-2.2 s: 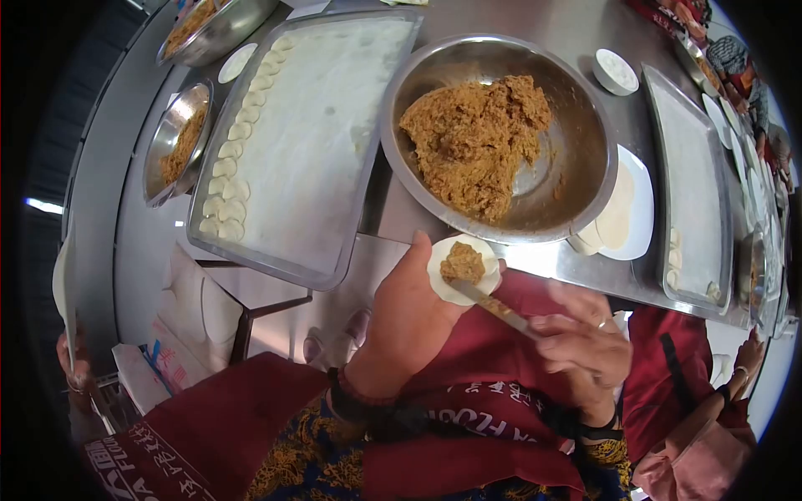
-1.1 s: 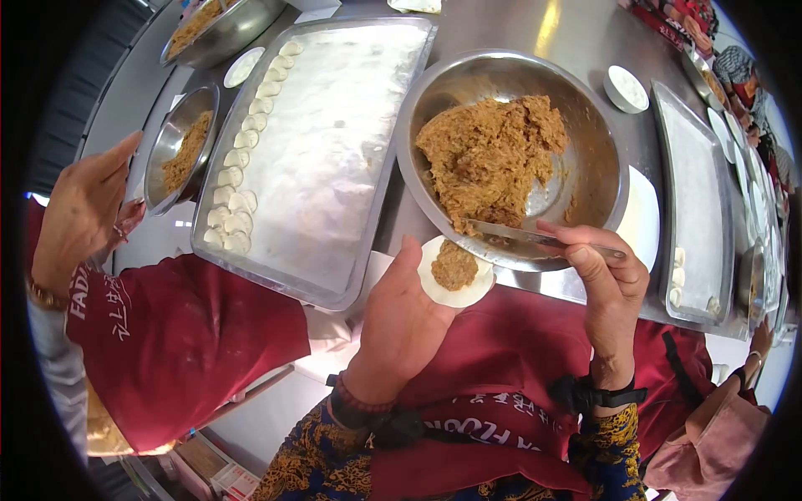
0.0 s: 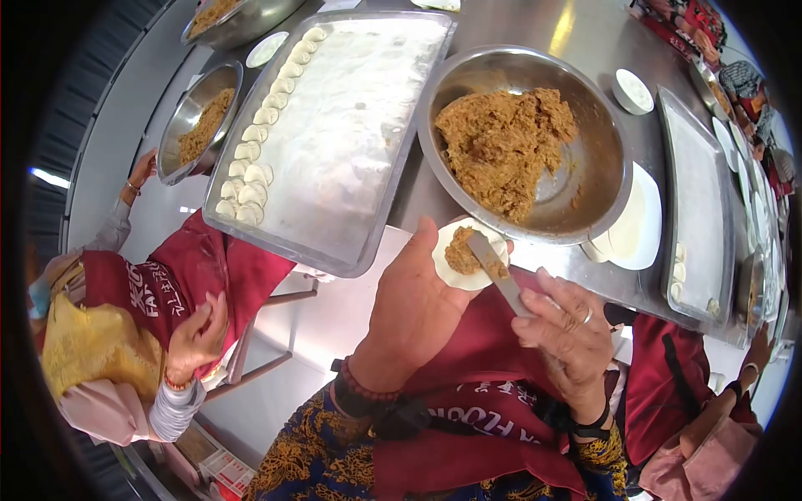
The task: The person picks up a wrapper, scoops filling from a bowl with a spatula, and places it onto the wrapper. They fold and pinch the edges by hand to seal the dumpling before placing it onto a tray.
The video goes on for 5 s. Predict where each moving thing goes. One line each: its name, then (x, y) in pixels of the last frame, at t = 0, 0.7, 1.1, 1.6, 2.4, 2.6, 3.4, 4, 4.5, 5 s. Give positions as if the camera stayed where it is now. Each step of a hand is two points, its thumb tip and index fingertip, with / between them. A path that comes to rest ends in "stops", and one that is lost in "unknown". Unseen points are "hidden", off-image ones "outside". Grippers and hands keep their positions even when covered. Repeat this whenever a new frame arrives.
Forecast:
flat metal spatula: (504, 281) (559, 277) (542, 200) (536, 195) stops
round dumpling wrapper: (470, 254) (478, 260) (481, 269) (505, 287) (603, 350) (595, 339) (585, 329) (585, 323) stops
left hand: (421, 220)/(478, 215) (460, 232)/(485, 229) (442, 234)/(491, 241) (482, 253)/(520, 255) (597, 309)/(618, 328) (586, 299)/(611, 315) (599, 346)/(602, 310) (582, 328)/(588, 303) (583, 324)/(601, 294) (583, 328)/(601, 299)
right hand: (521, 339)/(526, 323) (576, 325)/(577, 312) (549, 205)/(548, 193) (598, 282)/(612, 240) outside/(649, 475) (621, 436)/(646, 398) (592, 339)/(596, 328) (596, 321)/(601, 299) (610, 327)/(601, 301) (606, 329)/(606, 310)

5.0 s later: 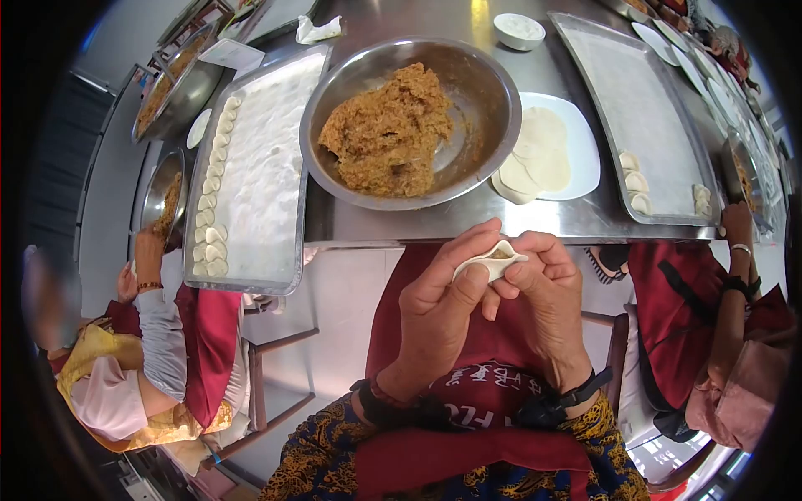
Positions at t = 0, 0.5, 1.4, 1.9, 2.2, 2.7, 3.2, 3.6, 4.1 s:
round dumpling wrapper: (491, 262) (489, 273) (474, 286) (459, 307) (468, 291) (464, 301) (466, 288) (470, 300) (472, 290)
left hand: (475, 269)/(493, 233) (495, 286)/(504, 250) (464, 283)/(483, 253) (442, 272)/(485, 269) (416, 254)/(479, 262) (434, 255)/(486, 271) (440, 258)/(484, 262) (457, 271)/(487, 274) (442, 263)/(487, 270)
right hand: (515, 263)/(510, 244) (511, 274)/(511, 254) (485, 292)/(485, 270) (481, 301)/(477, 285) (479, 297)/(479, 282) (474, 304)/(472, 288) (470, 297)/(469, 280) (473, 302)/(474, 286) (479, 295)/(479, 278)

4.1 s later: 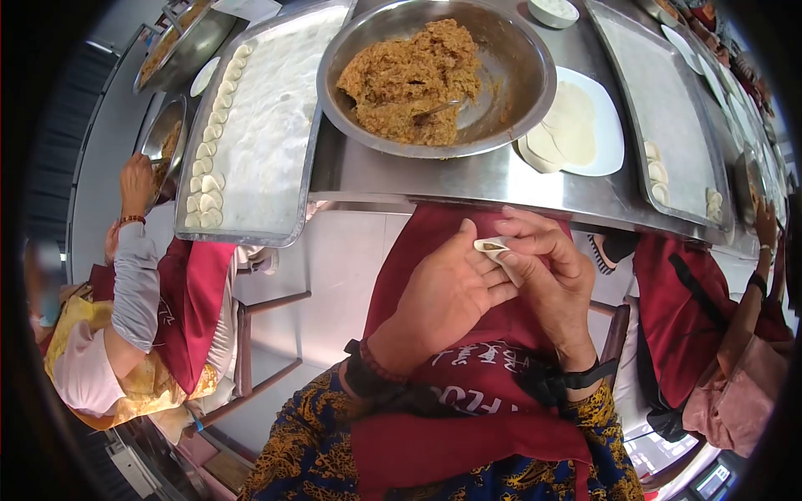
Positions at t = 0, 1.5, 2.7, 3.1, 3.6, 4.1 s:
round dumpling wrapper: (496, 253) (508, 267) (545, 259) (578, 247) (561, 215) (544, 185)
left hand: (466, 221)/(512, 234) (487, 234)/(521, 245) (497, 177)/(554, 212) (539, 161)/(586, 207) (542, 156)/(585, 199) (485, 126)/(553, 166)
right hand: (504, 259)/(507, 240) (503, 262)/(501, 254) (537, 254)/(531, 233) (574, 246)/(567, 221) (568, 233)/(561, 215) (540, 198)/(538, 170)

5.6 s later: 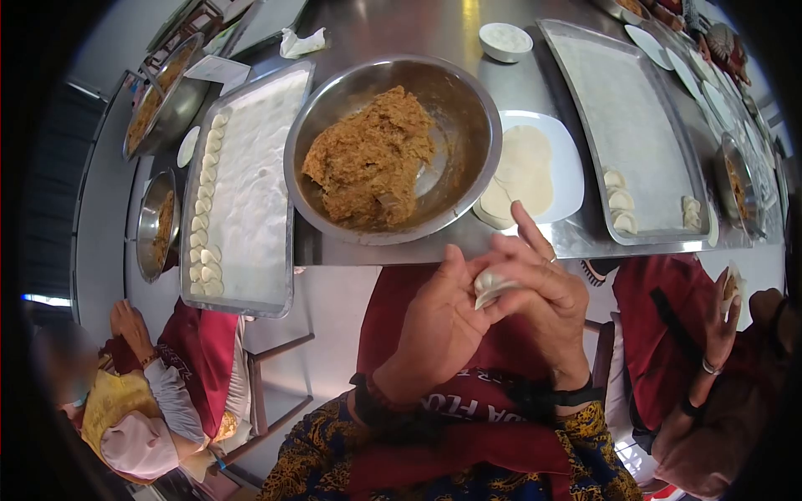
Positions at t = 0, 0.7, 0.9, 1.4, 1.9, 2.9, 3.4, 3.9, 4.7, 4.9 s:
round dumpling wrapper: (493, 287) (487, 285) (492, 284) (485, 282) (482, 296) (480, 336) (493, 321) (506, 306) (731, 278) (773, 195)
left hand: (444, 244)/(504, 248) (439, 253)/(493, 247) (439, 253)/(492, 247) (438, 251)/(498, 248) (447, 249)/(504, 258) (462, 260)/(517, 275) (463, 256)/(520, 278) (507, 252)/(534, 275) (443, 269)/(470, 297) (425, 272)/(452, 295)
right hand: (497, 295)/(495, 274) (493, 299)/(500, 267) (495, 294)/(504, 268) (497, 300)/(508, 261) (489, 311)/(486, 290) (481, 345)/(472, 323) (486, 335)/(481, 321) (518, 307)/(511, 296) (742, 274)/(737, 268) (777, 186)/(771, 182)

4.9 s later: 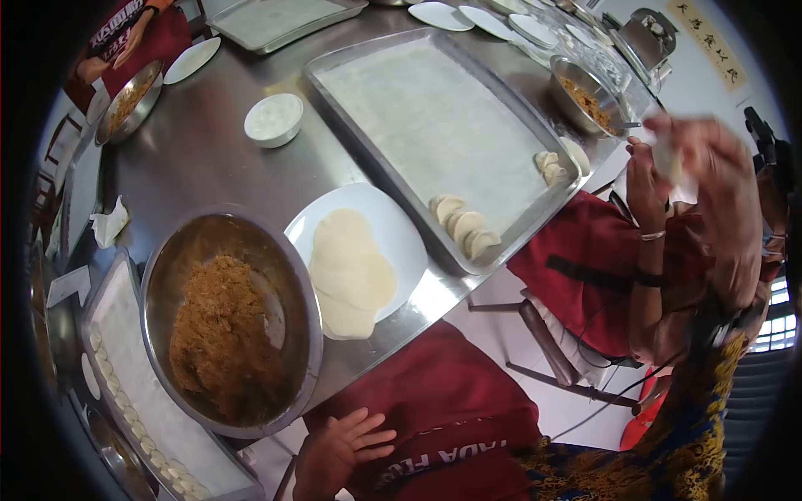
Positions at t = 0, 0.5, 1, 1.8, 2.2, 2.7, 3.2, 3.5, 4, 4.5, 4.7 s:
flat metal spatula: (261, 393) (261, 393) (261, 393) (261, 393) (261, 393) (261, 393) (261, 393) (261, 393) (259, 389) (218, 380) (230, 389)
round dumpling wrapper: (668, 159) (442, 182) (431, 194) stops
round dumpling wrapper: hidden hidden hidden hidden (345, 289) (357, 330) (340, 426) (323, 448) (303, 463) (303, 455) (303, 456)
left hand: (329, 416)/(366, 410) (326, 406)/(361, 401) (329, 393)/(363, 387) (337, 410)/(369, 393) (337, 417)/(369, 400) (340, 407)/(373, 378) (316, 442)/(337, 406) (298, 458)/(314, 427) (282, 462)/(289, 439) (280, 452)/(288, 429) (279, 453)/(288, 430)
right hand: (674, 150)/(661, 147) (431, 170)/(427, 171) (425, 188)/(419, 186) (350, 289)/(340, 275) (341, 295)/(341, 289) (390, 302)/(360, 303) (361, 424)/(358, 423) (350, 439)/(355, 436) (261, 418)/(247, 401) (228, 417)/(212, 410) (231, 417)/(215, 413)

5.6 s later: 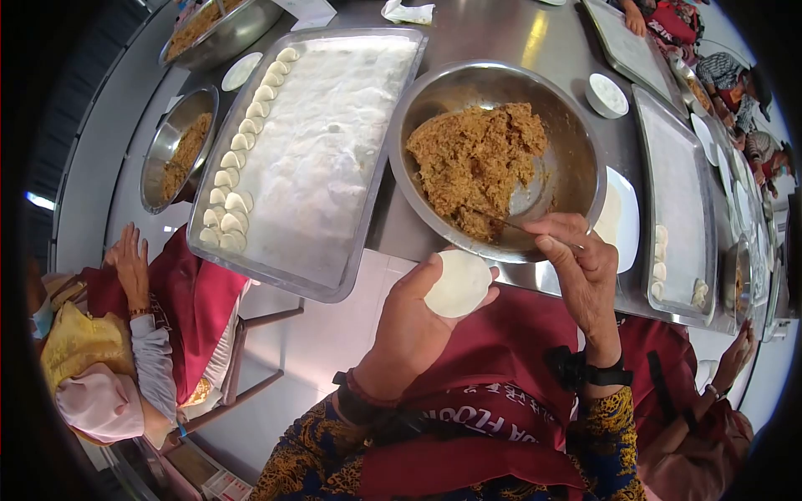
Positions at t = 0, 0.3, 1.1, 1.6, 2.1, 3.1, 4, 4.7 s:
flat metal spatula: (524, 229) (531, 245) (575, 233) (519, 305) (564, 310) (528, 341) (519, 242) (538, 254)
round dumpling wrapper: (456, 283) (454, 275) (449, 303) (489, 282) (486, 275) (487, 278) (467, 318) (521, 332)
left hand: (434, 256)/(466, 252) (430, 247)/(465, 237) (424, 267)/(465, 264) (430, 236)/(495, 226) (427, 235)/(491, 225) (428, 237)/(491, 229) (420, 278)/(484, 287) (483, 284)/(542, 291)
right hand: (540, 241)/(531, 227) (539, 249)/(529, 237) (619, 247)/(594, 229) (528, 361)/(535, 349) (588, 382)/(588, 355) (539, 390)/(548, 370) (521, 250)/(527, 227) (524, 367)/(533, 352)

